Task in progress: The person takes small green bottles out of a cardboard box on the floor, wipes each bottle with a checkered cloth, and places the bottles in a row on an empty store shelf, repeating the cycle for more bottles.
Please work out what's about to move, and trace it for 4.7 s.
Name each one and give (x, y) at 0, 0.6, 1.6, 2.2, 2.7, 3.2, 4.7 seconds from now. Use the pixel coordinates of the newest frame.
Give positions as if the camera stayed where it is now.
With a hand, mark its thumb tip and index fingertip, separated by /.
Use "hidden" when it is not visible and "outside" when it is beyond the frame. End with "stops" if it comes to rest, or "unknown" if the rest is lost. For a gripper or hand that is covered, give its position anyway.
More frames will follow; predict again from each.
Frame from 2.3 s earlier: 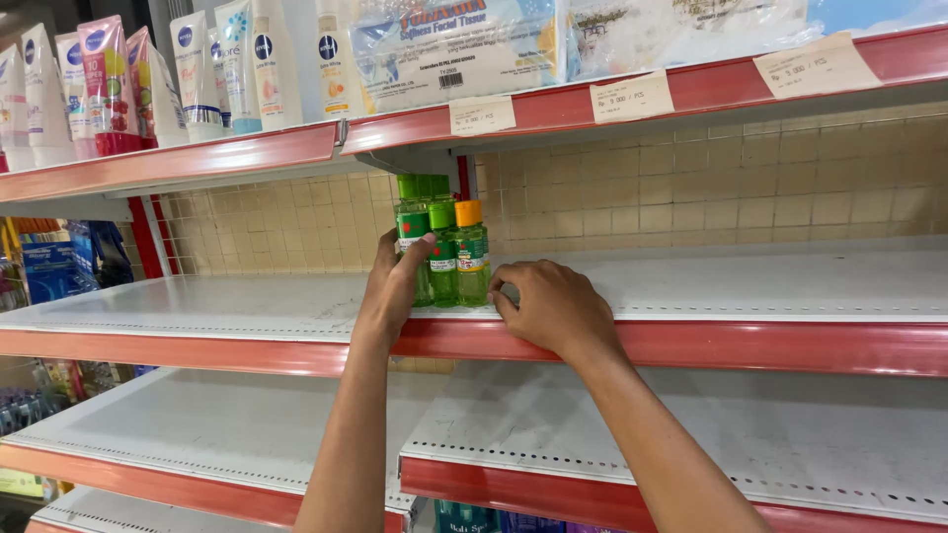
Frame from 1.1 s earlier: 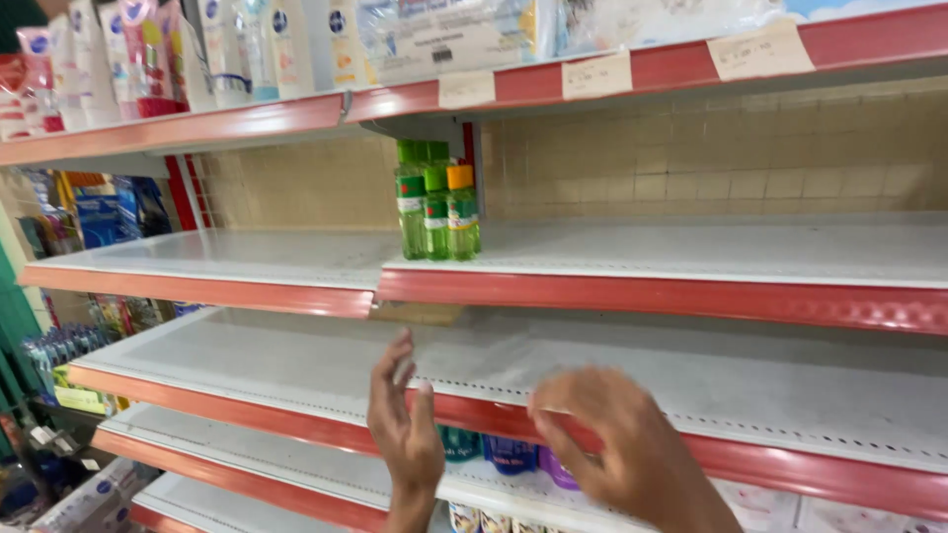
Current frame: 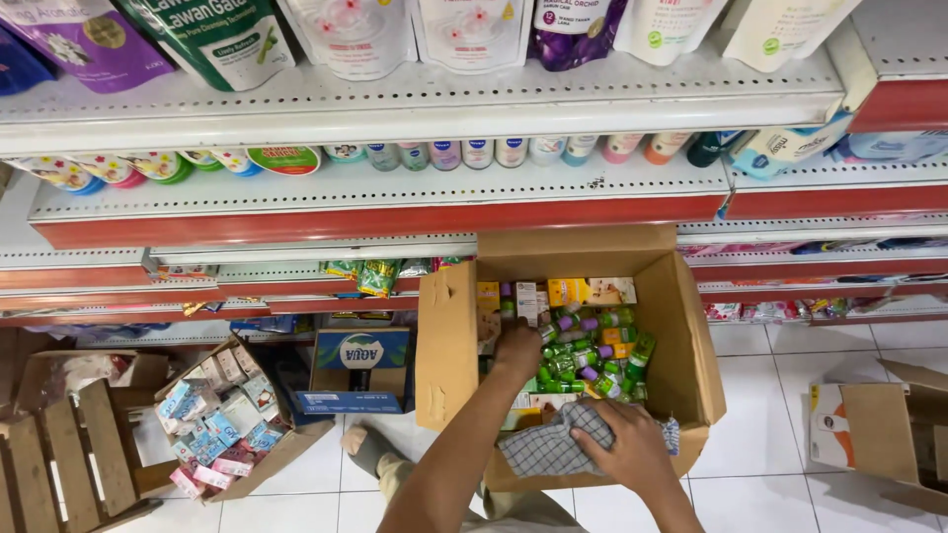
small green bottle with purple cap: (547, 333) (540, 308) (436, 307) (430, 296) (411, 286) (430, 285) hidden
gray checkered cloth: (560, 444) (641, 350) (505, 250) (395, 329) (419, 358) (525, 392) hidden
left hand: (533, 358)/(529, 345) (524, 318)/(547, 319) (427, 316)/(452, 319) (411, 284)/(456, 277) (375, 256)/(420, 267) (399, 257)/(439, 271) unknown
right hand: (576, 431)/(588, 402) (660, 351)/(658, 333) (516, 250)/(539, 232) (402, 350)/(415, 287) (435, 354)/(442, 302) (541, 370)/(559, 321) unknown

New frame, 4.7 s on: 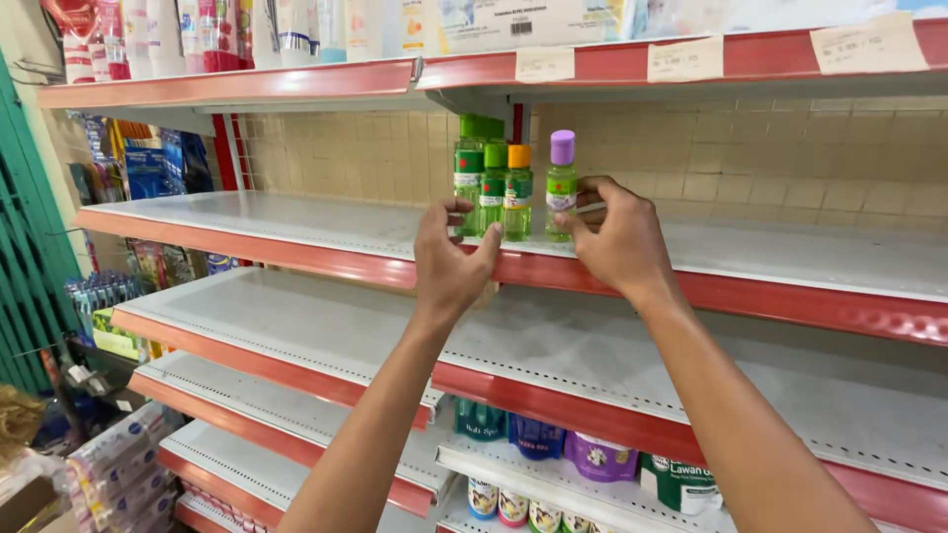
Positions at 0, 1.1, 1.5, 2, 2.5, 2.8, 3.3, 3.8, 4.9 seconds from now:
small green bottle with purple cap: (561, 187) (561, 181) (564, 180) (549, 183) (547, 185) (543, 187) (542, 187) (543, 188) hidden
left hand: (497, 227)/(469, 205) (478, 175)/(429, 148) (480, 176)/(434, 152) (481, 184)/(424, 157) (505, 198)/(433, 155) (509, 202)/(436, 159) (513, 203)/(445, 161) (498, 193)/(431, 153) outside
right hand: (559, 214)/(571, 188) (564, 203)/(564, 197) (567, 198)/(563, 194) (554, 207)/(554, 194) (545, 211)/(555, 209) (538, 213)/(554, 210) (541, 213)/(552, 211) (547, 209)/(561, 198) outside

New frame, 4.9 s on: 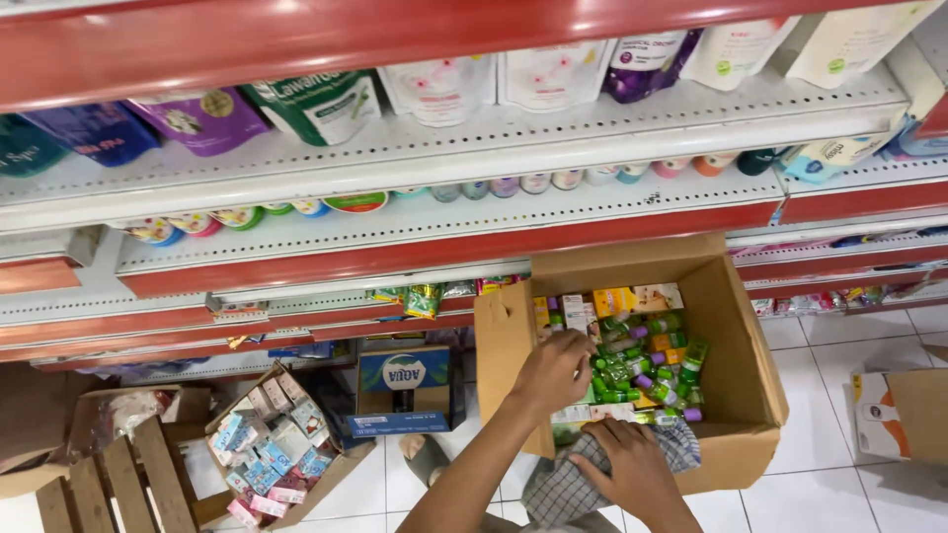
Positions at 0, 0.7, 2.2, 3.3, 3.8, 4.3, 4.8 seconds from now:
small green bottle with purple cap: (555, 315) (537, 311) (525, 376) hidden (589, 349) (519, 311) (484, 326)
gray checkered cloth: (592, 474) (590, 456) (551, 326) (547, 299) (562, 288) (554, 353) (530, 446)
left hand: (584, 362)/(588, 357) (544, 325)/(538, 311) (527, 357)/(531, 406) (506, 305)/(532, 270) (586, 352)/(577, 278) (503, 288)/(541, 287) (458, 305)/(492, 302)
right hand: (576, 460)/(588, 425) (614, 436)/(624, 430) (567, 335)/(524, 282) (555, 319)/(550, 289) (589, 307)/(538, 300) (554, 363)/(550, 326) (536, 452)/(557, 393)

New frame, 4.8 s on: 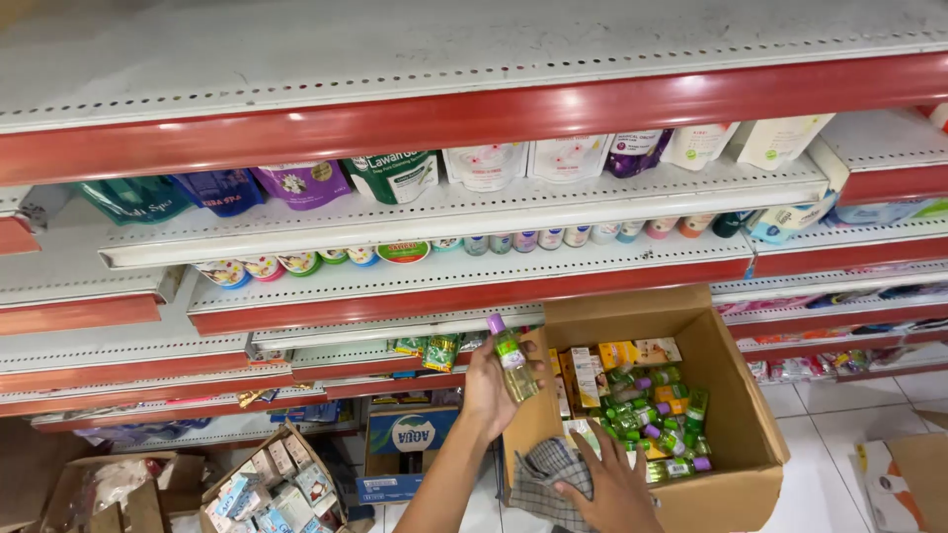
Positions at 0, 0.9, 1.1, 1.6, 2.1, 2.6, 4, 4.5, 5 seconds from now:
small green bottle with purple cap: (511, 360) outside outside outside outside outside outside outside outside
left hand: (491, 339)/(519, 338) (207, 270)/(207, 212) outside outside outside outside outside outside outside
right hand: (557, 487)/(575, 432) (234, 289)/(229, 234) (148, 100)/(140, 20) outside outside outside outside outside (382, 70)/(373, 48)

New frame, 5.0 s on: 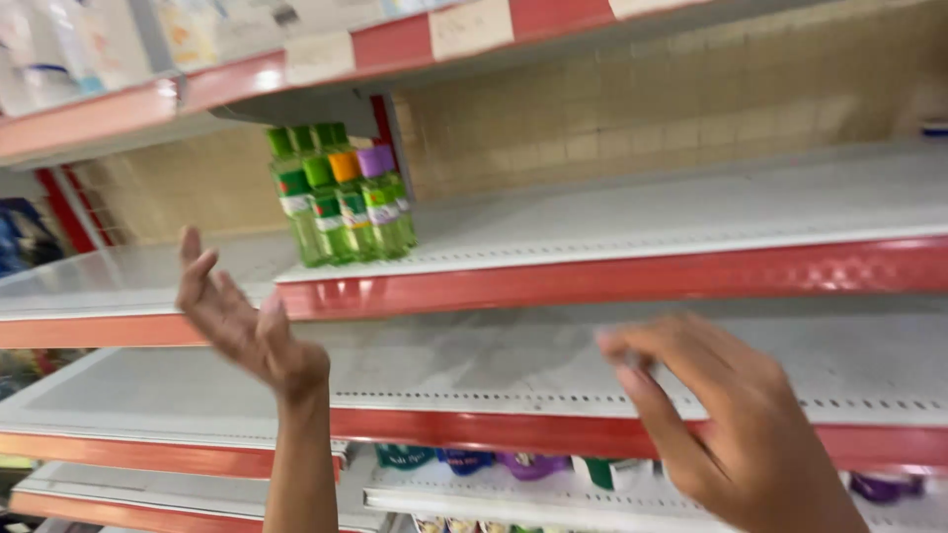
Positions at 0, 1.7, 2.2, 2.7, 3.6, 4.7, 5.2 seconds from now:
left hand: (283, 303)/(221, 261) outside outside outside outside outside outside

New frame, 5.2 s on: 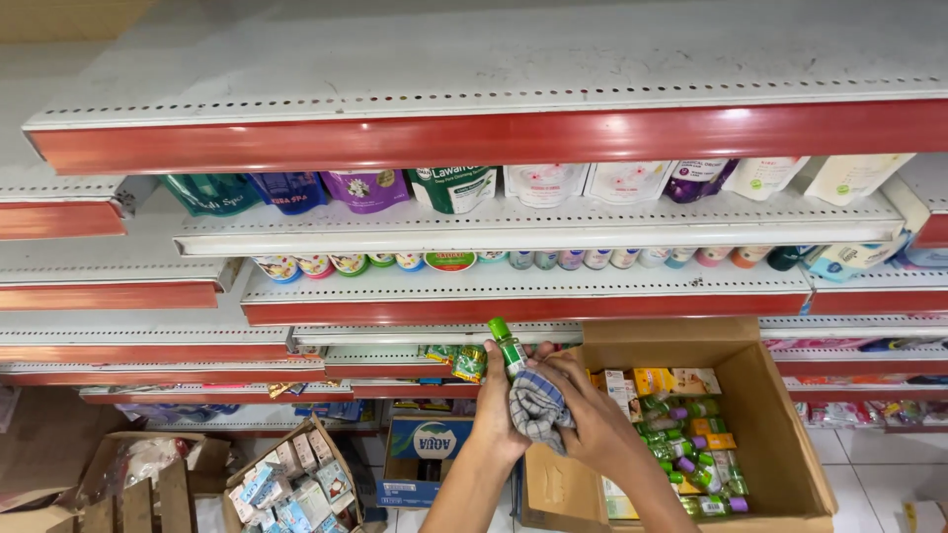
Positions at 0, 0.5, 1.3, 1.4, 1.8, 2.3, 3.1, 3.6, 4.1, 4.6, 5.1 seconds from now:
small green bottle with green cap: (512, 357) (524, 374) (370, 177) (331, 55) outside outside hidden hidden hidden hidden hidden
gray checkered cloth: (539, 407) (573, 496) hidden hidden hidden hidden hidden hidden hidden hidden hidden
left hand: (484, 342)/(531, 347) (503, 372)/(526, 359) (379, 225)/(318, 161) (281, 151)/(172, 34) outside outside outside outside outside outside outside
right hand: (563, 424)/(535, 359) (583, 487)/(586, 428) (383, 214)/(382, 165) (334, 107)/(331, 57) outside outside outside outside outside outside outside

